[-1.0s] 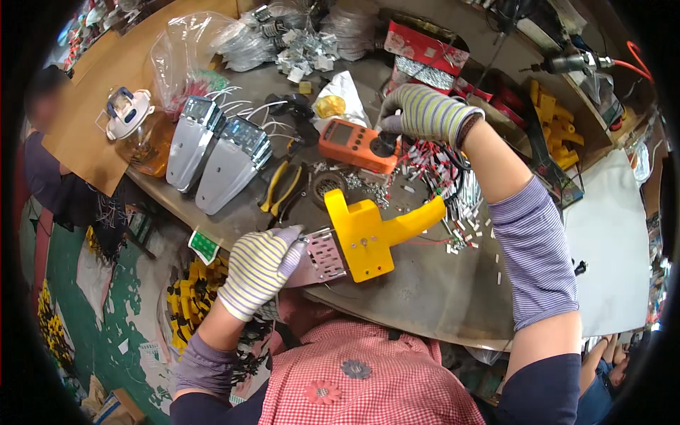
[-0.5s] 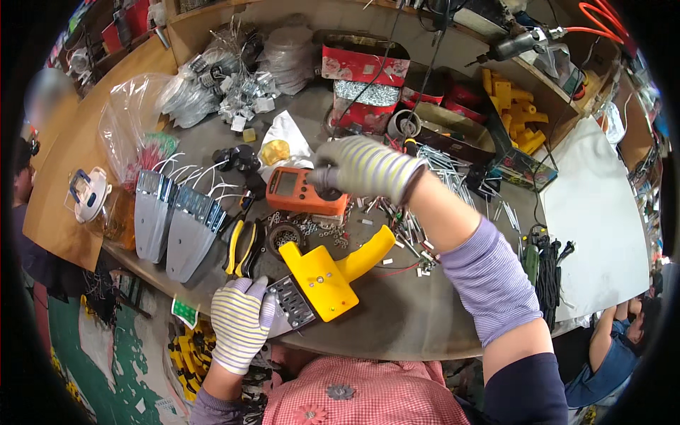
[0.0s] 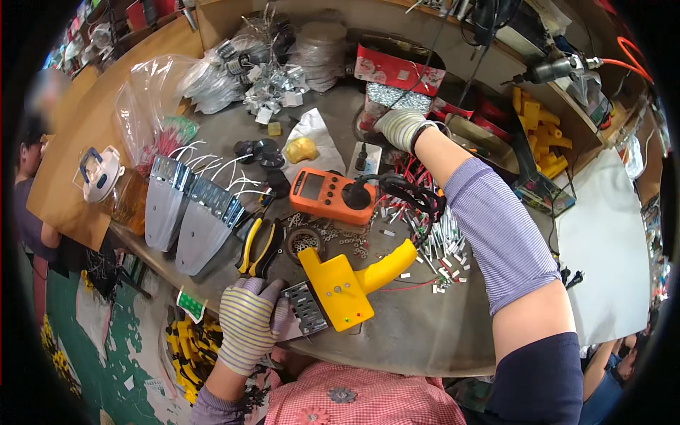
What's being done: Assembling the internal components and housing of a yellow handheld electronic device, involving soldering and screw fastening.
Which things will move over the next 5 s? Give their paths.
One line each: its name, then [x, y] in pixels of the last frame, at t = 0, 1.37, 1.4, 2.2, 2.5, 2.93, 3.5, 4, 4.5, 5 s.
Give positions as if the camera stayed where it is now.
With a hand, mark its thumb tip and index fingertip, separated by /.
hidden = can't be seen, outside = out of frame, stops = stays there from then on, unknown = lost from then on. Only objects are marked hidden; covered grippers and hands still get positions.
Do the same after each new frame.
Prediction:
yellow handheld device with metal plate: [336, 291] [343, 286] [343, 285] [343, 286] [348, 285] [352, 283] [348, 286] [344, 287] [327, 293] [329, 287]
black round dial knob: hidden [349, 284] [347, 283] [338, 289] [361, 287] [355, 286] [343, 288] [327, 297] [336, 285] [336, 286]
green sticker sheet: hidden [234, 345] [234, 345] [234, 345] [234, 345] [234, 345] [234, 345] [234, 345] [257, 342] [276, 340]
left hand: [281, 303]/[278, 286] [326, 330]/[296, 274] [327, 331]/[298, 274] [330, 331]/[303, 276] [329, 330]/[305, 274] [332, 330]/[307, 273] [330, 330]/[306, 275] [329, 333]/[303, 274] [304, 328]/[279, 283] [268, 358]/[273, 348]
right hand: [374, 133]/[381, 126] [364, 292]/[355, 268] [364, 293]/[354, 269] [361, 295]/[349, 274] [369, 297]/[380, 261] [371, 297]/[362, 267] [356, 297]/[353, 272] [356, 303]/[337, 291] [342, 292]/[354, 280] [298, 322]/[307, 313]

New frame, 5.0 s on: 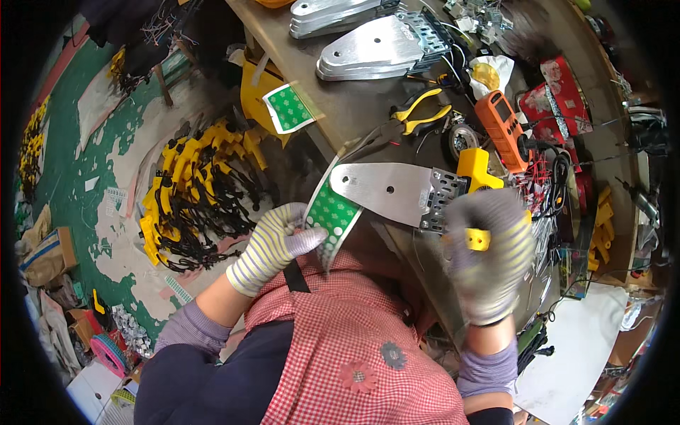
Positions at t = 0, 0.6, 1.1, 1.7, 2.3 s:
yellow handheld device with metal plate: [476, 200] [476, 200] [476, 200] [473, 205] [462, 221]
black round dial knob: [485, 202] [490, 203] [490, 203] [490, 203] [469, 217]
black power plug with cord: [526, 145] [526, 145] [526, 145] [526, 145] [572, 123]
left hand: [321, 230]/[324, 221] [329, 241]/[330, 224] [317, 236]/[318, 216] [414, 224]/[452, 168] [399, 248]/[450, 161]
right hand: [442, 210]/[456, 207] [344, 240]/[347, 222] [426, 232]/[436, 228] [470, 250]/[481, 240] [577, 149]/[582, 127]

